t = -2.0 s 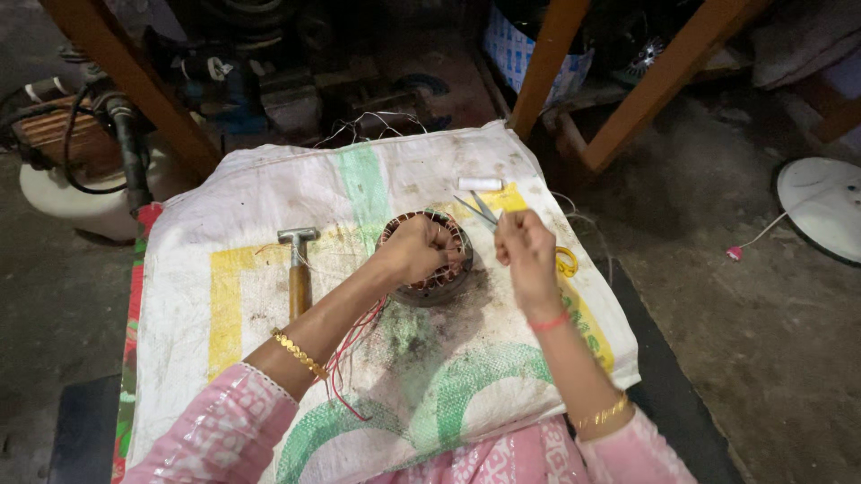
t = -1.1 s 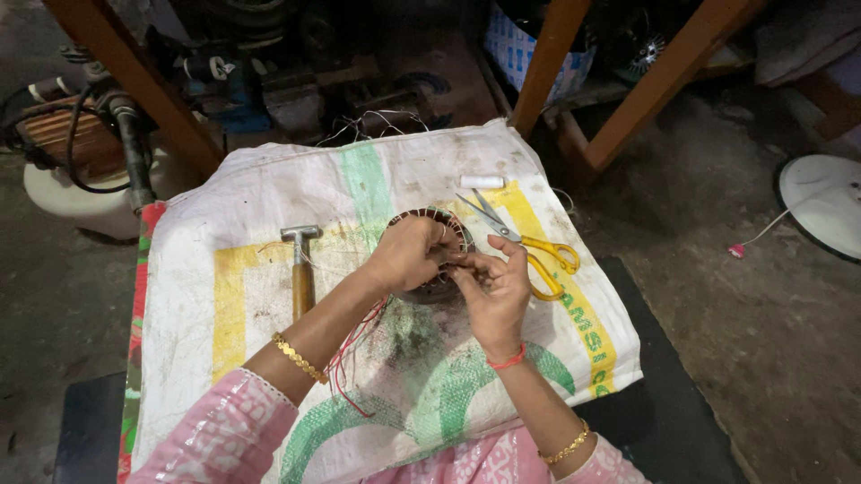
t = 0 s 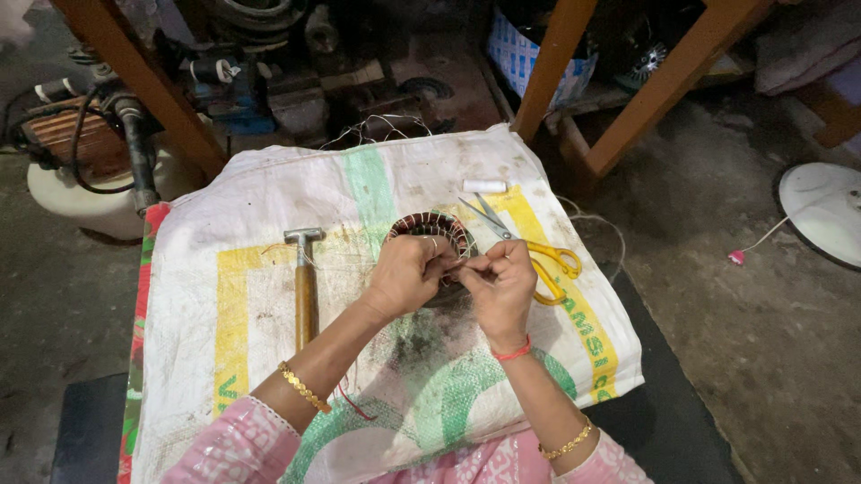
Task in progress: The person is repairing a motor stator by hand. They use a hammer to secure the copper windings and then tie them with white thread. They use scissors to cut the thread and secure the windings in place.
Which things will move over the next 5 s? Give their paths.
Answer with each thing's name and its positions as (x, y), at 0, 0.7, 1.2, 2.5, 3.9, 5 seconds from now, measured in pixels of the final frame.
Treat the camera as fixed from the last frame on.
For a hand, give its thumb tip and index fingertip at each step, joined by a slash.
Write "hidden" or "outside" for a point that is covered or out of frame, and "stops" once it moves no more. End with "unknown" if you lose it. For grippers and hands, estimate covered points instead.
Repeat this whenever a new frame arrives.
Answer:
length of white thread: (456, 266) (456, 262) (454, 262) (449, 265) (457, 269) (459, 295)
left hand: (446, 261)/(448, 261) (442, 262)/(444, 259) (431, 269)/(440, 262) (441, 264)/(446, 258) (441, 260)/(443, 264) (452, 428)/(473, 412)
right hand: (461, 268)/(488, 256) (459, 270)/(461, 251) (466, 270)/(460, 257) (446, 277)/(455, 266) (464, 273)/(471, 274) (531, 251)/(550, 235)

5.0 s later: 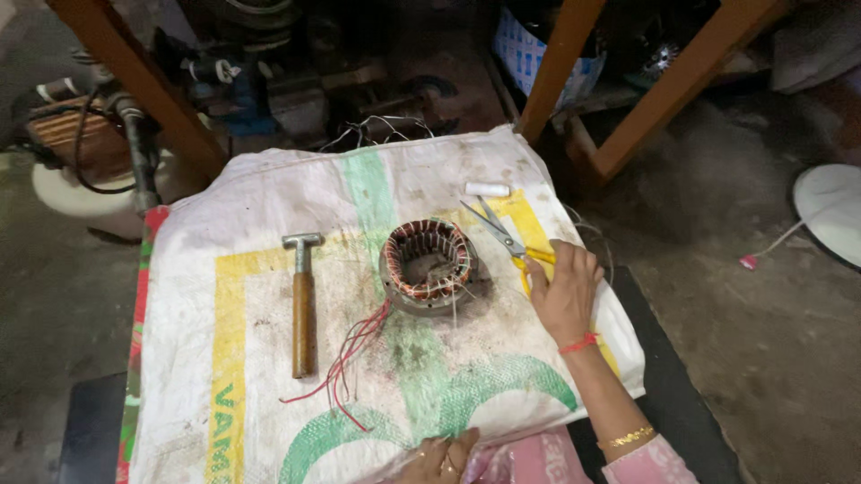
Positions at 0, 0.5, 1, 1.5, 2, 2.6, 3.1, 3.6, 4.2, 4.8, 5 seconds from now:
yellow-handled scissors: (517, 249) (514, 244) (514, 246) (513, 246) (499, 262) (498, 264) (500, 264) (500, 268) (504, 273) stops
length of white thread: (455, 308) (455, 308) (455, 308) (455, 308) (451, 306) (438, 300) (430, 299) (428, 301) (431, 304) stops
left hand: (449, 437)/(470, 422) (409, 255)/(363, 226) (400, 260)/(398, 223) (411, 249)/(400, 211) (449, 296)/(416, 304) (441, 294)/(431, 303) (430, 305)/(426, 317) (424, 307)/(431, 308) (433, 315)/(431, 311) (429, 315)/(435, 320) (429, 330)/(427, 325)
right hand: (531, 260)/(551, 244) (531, 257)/(544, 250) (533, 260)/(545, 252) (537, 275)/(540, 250) (526, 307)/(520, 272) (529, 310)/(520, 279) (522, 319)/(538, 274) (521, 318)/(528, 282) (529, 321)/(531, 282) (456, 318)/(448, 312) (437, 310)/(427, 310)

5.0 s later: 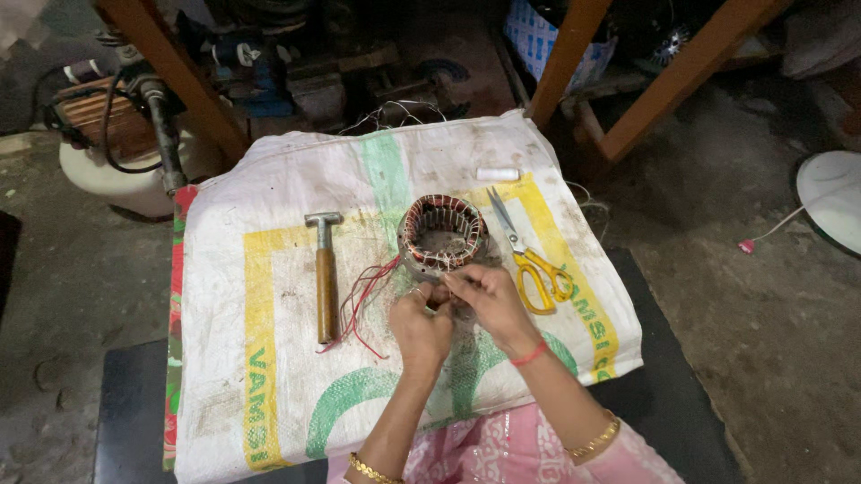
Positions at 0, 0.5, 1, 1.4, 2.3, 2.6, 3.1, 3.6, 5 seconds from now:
length of white thread: (447, 281) (451, 293) (465, 320) (491, 302) (487, 288) (460, 298) (460, 298) (471, 308) (458, 285)
left hand: (444, 301)/(442, 296) (443, 281)/(450, 273) (446, 276)/(446, 273) (443, 278)/(446, 275) (446, 279)/(447, 277) (443, 281)/(447, 280) (458, 284)/(462, 281) (460, 282)/(459, 295) (443, 281)/(448, 289)
right hand: (452, 281)/(443, 282) (458, 309)/(453, 312) (487, 335)/(486, 344) (570, 281)/(565, 293) (546, 261)/(544, 253) (482, 310)/(492, 306) (482, 320)/(493, 315) (498, 322)/(494, 318) (460, 308)/(470, 319)

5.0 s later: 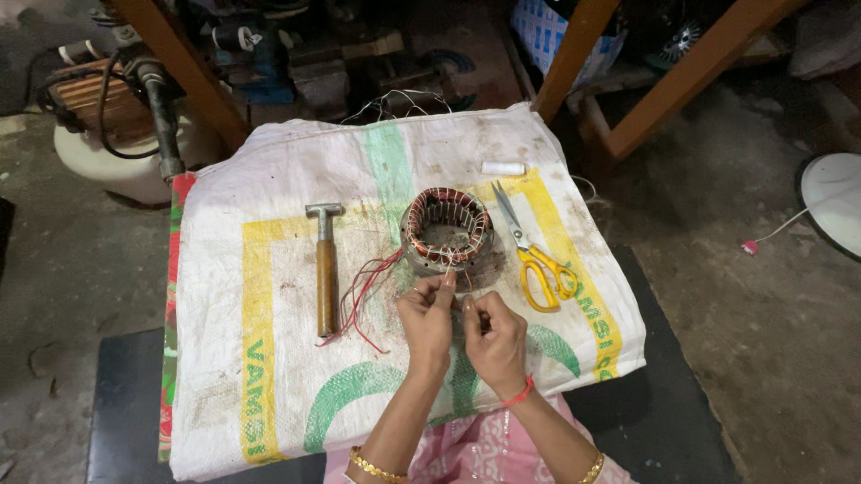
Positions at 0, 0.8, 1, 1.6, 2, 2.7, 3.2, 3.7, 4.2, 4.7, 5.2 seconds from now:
length of white thread: (464, 280) (455, 284) (464, 288) (462, 281) (458, 274) (453, 265) (454, 262) (457, 264) (457, 245) (454, 265) (453, 268)
left hand: (451, 275)/(455, 283) (466, 285)/(468, 290) (465, 286)/(468, 286) (466, 278)/(472, 278) (464, 277)/(467, 281) (458, 279)/(462, 282) (450, 282)/(454, 272) (448, 285)/(452, 280) (450, 282)/(456, 282) (449, 289)/(451, 284) (447, 291)/(450, 288)
right hand: (468, 303)/(477, 314) (474, 298)/(480, 300) (485, 289)/(489, 283) (480, 286)/(486, 286) (477, 281)/(484, 272) (462, 238)/(459, 235) (444, 205)/(448, 204) (437, 225)/(434, 221) (454, 167)/(451, 170) (472, 252)/(471, 244) (463, 263)/(465, 258)

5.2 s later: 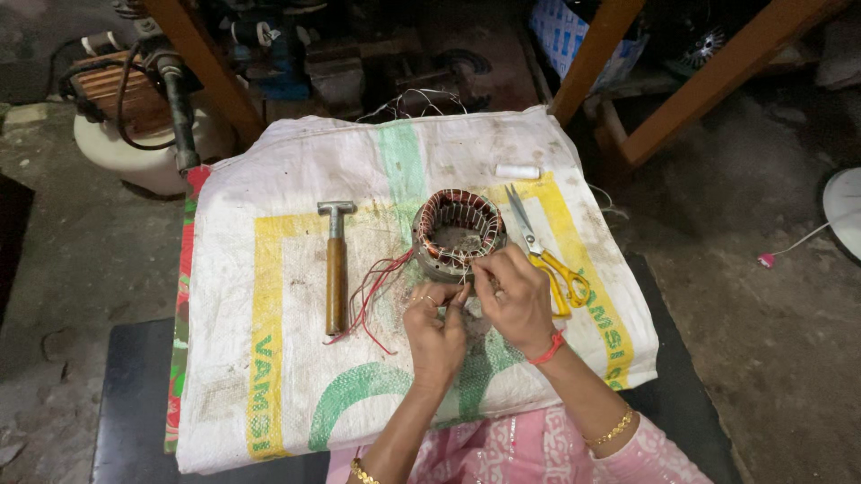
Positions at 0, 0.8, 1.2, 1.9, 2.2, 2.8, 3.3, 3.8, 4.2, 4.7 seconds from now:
length of white thread: (467, 273) (469, 278) (469, 278) (469, 284) (453, 268) (430, 262) (481, 277) (500, 258) (523, 250) (518, 262)
left hand: (460, 296)/(462, 292) (465, 296)/(461, 298) (466, 301)/(462, 300) (460, 320)/(466, 308) (463, 321)/(462, 314) (461, 318)/(457, 323) (503, 292)/(506, 297) (511, 294)/(500, 270) (533, 322)/(502, 275) (487, 276)/(483, 246)
right hand: (478, 268)/(479, 264) (479, 269)/(484, 269) (478, 268)/(483, 267) (481, 279)/(462, 253) (452, 269)/(459, 255) (431, 260)/(436, 264) (468, 226)/(482, 222) (533, 253)/(558, 241) (591, 248)/(627, 236) (625, 288)/(680, 283)

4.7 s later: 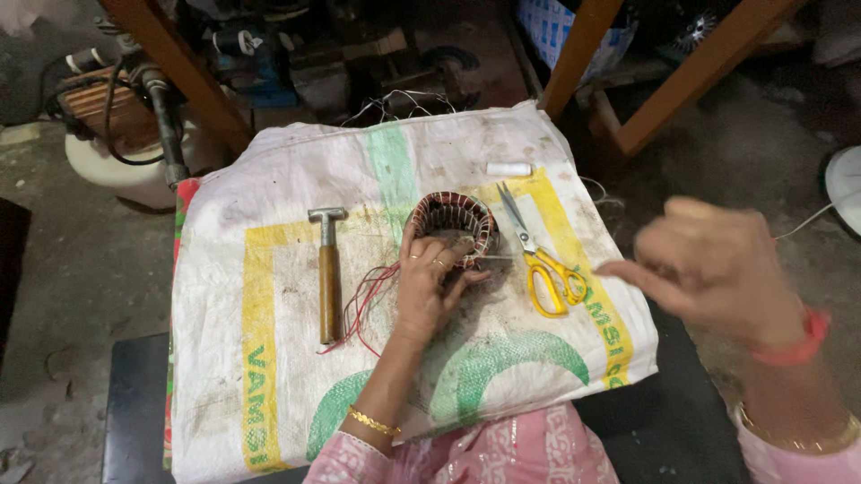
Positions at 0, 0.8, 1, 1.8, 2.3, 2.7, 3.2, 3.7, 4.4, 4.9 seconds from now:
length of white thread: (504, 258) (492, 295) (475, 295) (441, 266) (466, 288) (470, 307) (475, 264) (481, 265) (481, 258) (478, 267)
left hand: (476, 273)/(470, 244) (463, 267)/(466, 265) (466, 259)/(463, 262) (435, 233)/(433, 238) (449, 289)/(447, 291) (472, 309)/(470, 311) (449, 332)/(456, 313) (464, 293)/(474, 264) (462, 271)/(466, 264) (467, 266)/(466, 254)
right hand: (611, 279)/(666, 272) (534, 431)/(544, 402) (554, 434)/(528, 390) (483, 269)/(486, 266) (479, 313)/(484, 317) (465, 276)/(469, 278) (490, 275)/(485, 279) (495, 271)/(492, 276) (495, 262)/(491, 265) (493, 274)/(488, 278)

